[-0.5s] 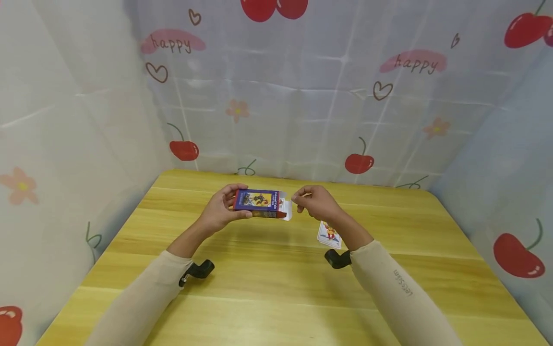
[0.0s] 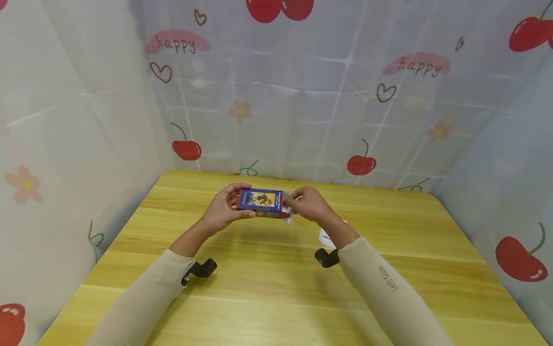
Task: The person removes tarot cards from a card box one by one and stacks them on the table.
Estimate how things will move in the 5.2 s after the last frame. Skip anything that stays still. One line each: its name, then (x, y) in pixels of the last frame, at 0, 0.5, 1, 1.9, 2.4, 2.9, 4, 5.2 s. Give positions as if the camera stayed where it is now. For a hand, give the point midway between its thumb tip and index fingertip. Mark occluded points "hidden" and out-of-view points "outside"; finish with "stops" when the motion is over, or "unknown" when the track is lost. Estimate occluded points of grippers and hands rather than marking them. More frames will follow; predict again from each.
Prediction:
tarot card with gray and orange picture: hidden (287, 205) (291, 206) (301, 206) (311, 205) (322, 202) (333, 226) (334, 230)
right hand: (289, 204) (292, 203) (296, 202) (317, 201) (329, 203) (337, 214) (342, 238) (345, 245)

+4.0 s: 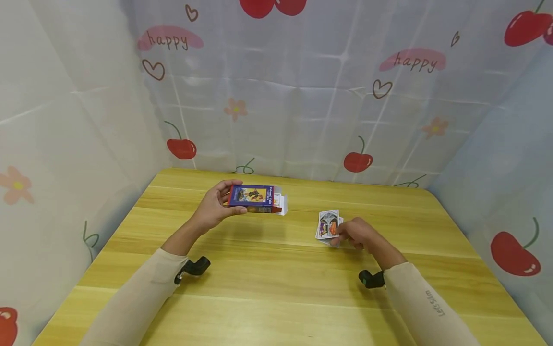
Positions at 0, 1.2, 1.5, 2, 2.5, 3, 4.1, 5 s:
right hand: (339, 235) (341, 242) (341, 242) (325, 216) (298, 193) (286, 196) (298, 197) (310, 200)

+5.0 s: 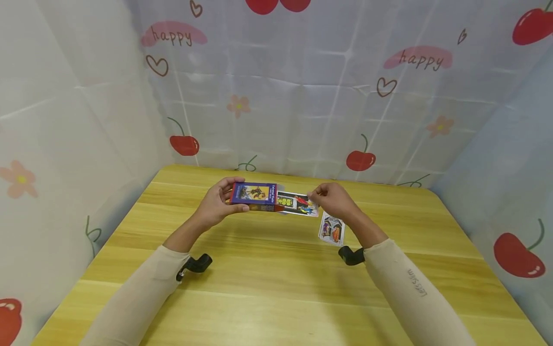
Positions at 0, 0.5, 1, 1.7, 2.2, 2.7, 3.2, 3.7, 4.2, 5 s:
black tarot card with yellow and red picture: (297, 204) (303, 203) (316, 193) (331, 218) (332, 225) (331, 226) (332, 227) (331, 233) stops
right hand: (312, 198) (321, 199) (332, 205) (341, 232) (345, 241) (345, 241) (346, 236) (311, 195) (288, 191) (290, 195)

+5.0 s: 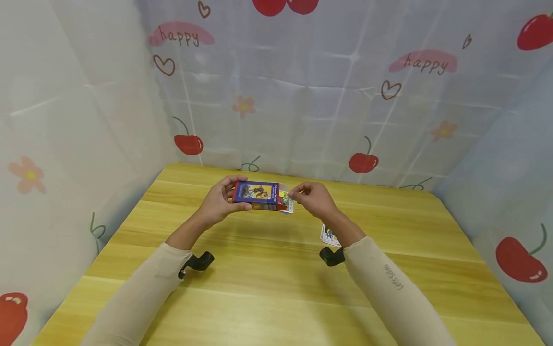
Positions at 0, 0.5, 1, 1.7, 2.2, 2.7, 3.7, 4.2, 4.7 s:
yellow tarot card with red-robed figure: (286, 201) (292, 202) (298, 201) (330, 191) (335, 220) (335, 228) stops
right hand: (293, 195) (300, 195) (316, 197) (341, 209) (347, 230) (347, 241) (333, 222) (297, 202) (291, 202)

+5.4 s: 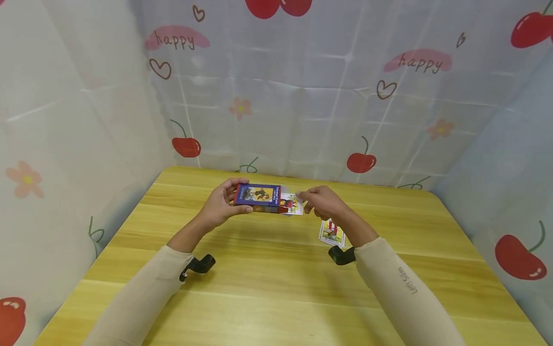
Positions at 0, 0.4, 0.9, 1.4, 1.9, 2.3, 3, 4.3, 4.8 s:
white tarot card with crowned figure: (291, 204) (296, 205) (314, 204) (338, 208) (333, 226) (332, 228) (331, 233) stops
right hand: (301, 202) (310, 200) (333, 205) (346, 222) (342, 239) (342, 243) (337, 229) (284, 204) (297, 202)

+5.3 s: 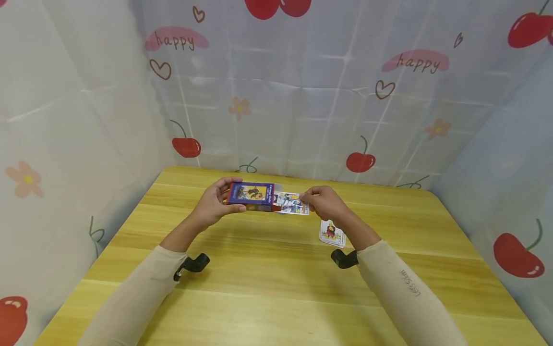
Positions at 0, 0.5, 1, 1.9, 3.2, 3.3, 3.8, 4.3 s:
tarot card with blue and white picture: (291, 203) (319, 204) (335, 220) (330, 227) stops
right hand: (304, 200) (337, 211) (345, 231) (344, 243) (281, 204) (281, 205) (289, 205) (300, 202)

